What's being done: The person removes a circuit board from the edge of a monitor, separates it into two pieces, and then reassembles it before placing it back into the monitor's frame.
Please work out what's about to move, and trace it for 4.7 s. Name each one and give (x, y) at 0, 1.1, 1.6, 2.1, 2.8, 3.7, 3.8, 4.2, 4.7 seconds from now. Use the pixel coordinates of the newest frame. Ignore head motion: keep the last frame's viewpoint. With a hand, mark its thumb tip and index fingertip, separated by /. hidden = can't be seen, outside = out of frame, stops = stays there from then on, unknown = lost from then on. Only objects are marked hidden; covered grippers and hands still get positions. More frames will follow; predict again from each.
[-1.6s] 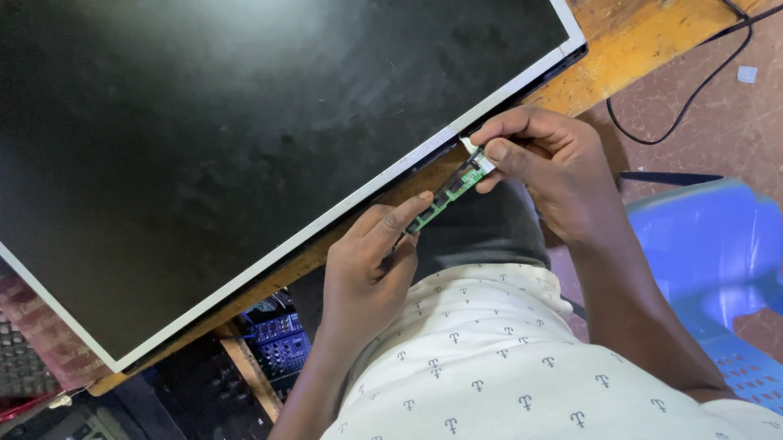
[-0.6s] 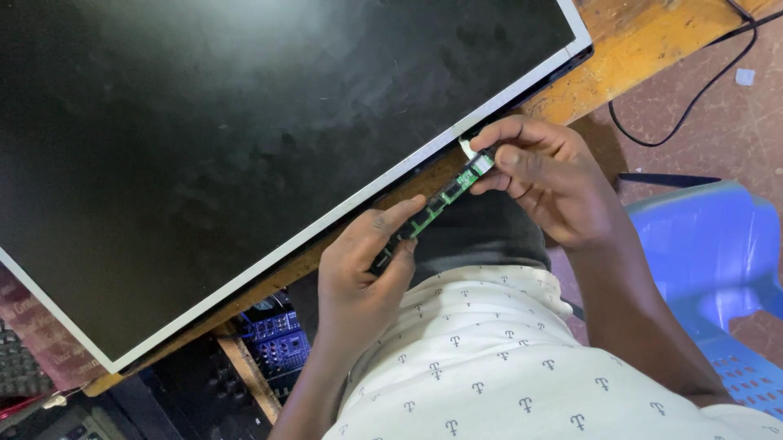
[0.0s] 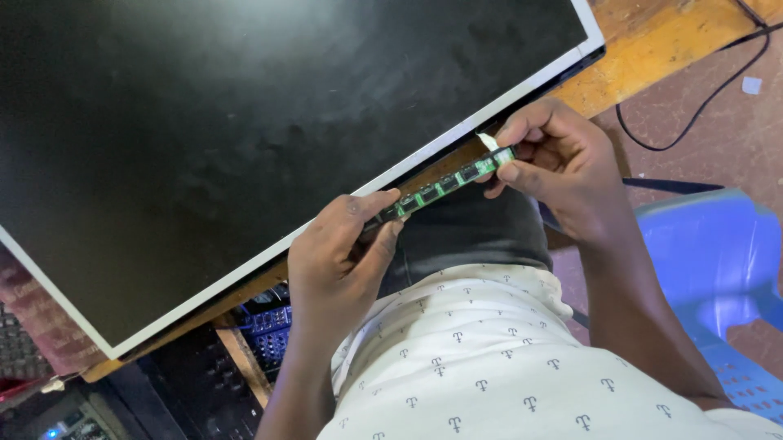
narrow green circuit board with black buttons: (438, 189) (427, 163) (428, 162) (432, 163) (437, 174) (583, 126) (587, 96) (572, 83) (543, 87)
left hand: (398, 224)/(395, 196) (370, 204)/(356, 176) (369, 206)/(359, 177) (374, 205)/(361, 178) (375, 208)/(370, 207) (487, 135)/(501, 125) (488, 142)/(499, 127) (475, 141)/(480, 142) (465, 148)/(472, 146)
right hand: (499, 169)/(504, 143) (483, 154)/(487, 134) (484, 155)/(486, 133) (484, 153)/(492, 133) (489, 141)/(500, 128) (485, 151)/(494, 127) (504, 136)/(510, 122) (497, 138)/(499, 135) (594, 62)/(603, 21)

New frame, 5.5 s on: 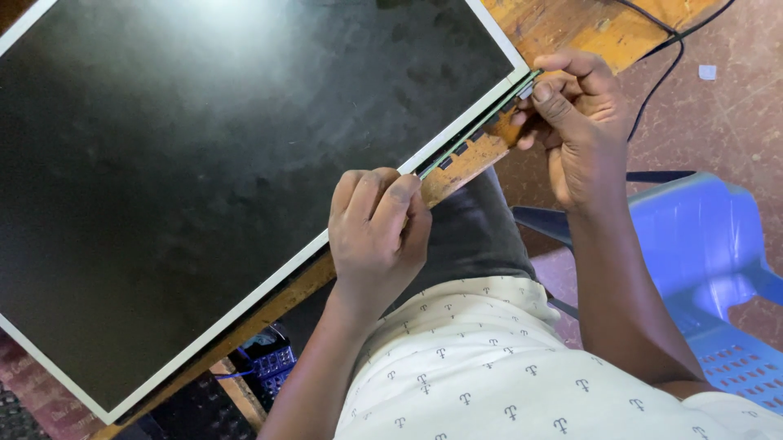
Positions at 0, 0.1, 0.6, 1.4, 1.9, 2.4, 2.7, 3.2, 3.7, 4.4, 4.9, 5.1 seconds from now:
left hand: (410, 185)/(416, 190) (403, 185)/(415, 192) (397, 183)/(407, 188) (407, 183)/(410, 184) (417, 191)/(418, 183) (411, 195)/(421, 185) (405, 189)/(413, 173) (393, 188)/(417, 181) (393, 191)/(417, 180) (406, 186)/(414, 178) (406, 192)/(414, 168) (405, 187)/(417, 162)
right hand: (538, 85)/(543, 66) (535, 86)/(539, 75) (526, 89)/(533, 65) (540, 97)/(553, 85) (532, 80)/(537, 77) (531, 76)/(540, 69) (525, 78)/(530, 73) (525, 81)/(524, 71) (511, 97)/(520, 78) (521, 98)/(527, 87) (529, 120)/(528, 92) (523, 114)/(506, 90)

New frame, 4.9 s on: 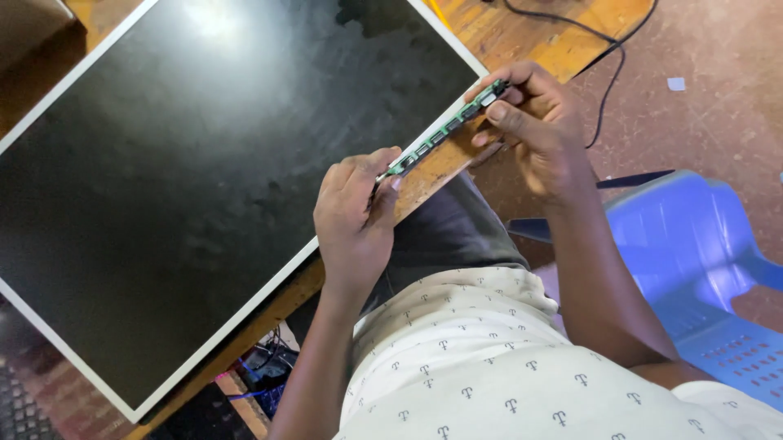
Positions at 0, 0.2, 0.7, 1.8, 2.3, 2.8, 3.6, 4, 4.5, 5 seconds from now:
narrow green circuit board with black buttons: (443, 132) (439, 127) (438, 118) (441, 133) (437, 129) (444, 134) (445, 133) (455, 157) (445, 170) (476, 146)
left hand: (391, 175)/(397, 157) (391, 174)/(399, 151) (396, 161)/(403, 138) (402, 173)/(401, 151) (401, 171)/(400, 154) (415, 192)/(406, 162) (398, 176)/(398, 174) (407, 195)/(409, 184) (401, 179)/(401, 183) (403, 185)/(407, 174)
right hand: (489, 107)/(488, 87) (484, 103)/(469, 87) (477, 91)/(463, 80) (480, 105)/(473, 83) (471, 101)/(467, 79) (509, 60)/(504, 49) (507, 61)/(504, 56) (505, 63)/(500, 58) (447, 191)/(439, 170) (486, 137)/(473, 138)

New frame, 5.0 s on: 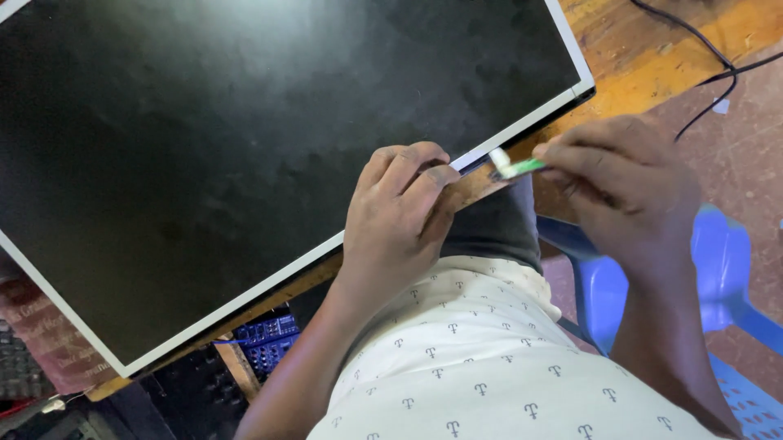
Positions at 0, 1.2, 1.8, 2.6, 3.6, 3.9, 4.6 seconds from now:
narrow green circuit board with black buttons: (541, 163) (534, 134) (577, 102) (555, 120) (551, 122) (553, 120) (543, 120)
left hand: (447, 191)/(455, 180) (442, 193)/(454, 183) (444, 192)/(455, 184) (456, 177)/(449, 158) (476, 158)/(485, 163) (478, 164)/(483, 160) (469, 162)/(482, 160)
right hand: (555, 154)/(542, 154) (560, 125)/(539, 133) (559, 123)/(532, 130) (548, 139)/(507, 146) (614, 96)/(624, 59) (614, 88)/(622, 65) (593, 91)/(600, 67)

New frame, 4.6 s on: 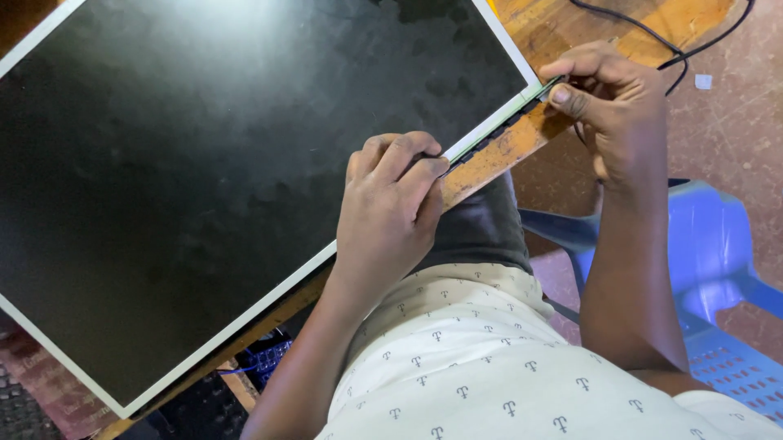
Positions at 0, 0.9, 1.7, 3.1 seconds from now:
narrow green circuit board with black buttons: (499, 127) (510, 122) (478, 132) (491, 132)
left hand: (431, 175)/(443, 172) (430, 173)/(440, 181) (445, 177)/(443, 153) (434, 171)/(437, 158)
right hand: (545, 93)/(549, 70) (589, 67)/(577, 72) (545, 76)/(534, 72) (541, 100)/(533, 92)

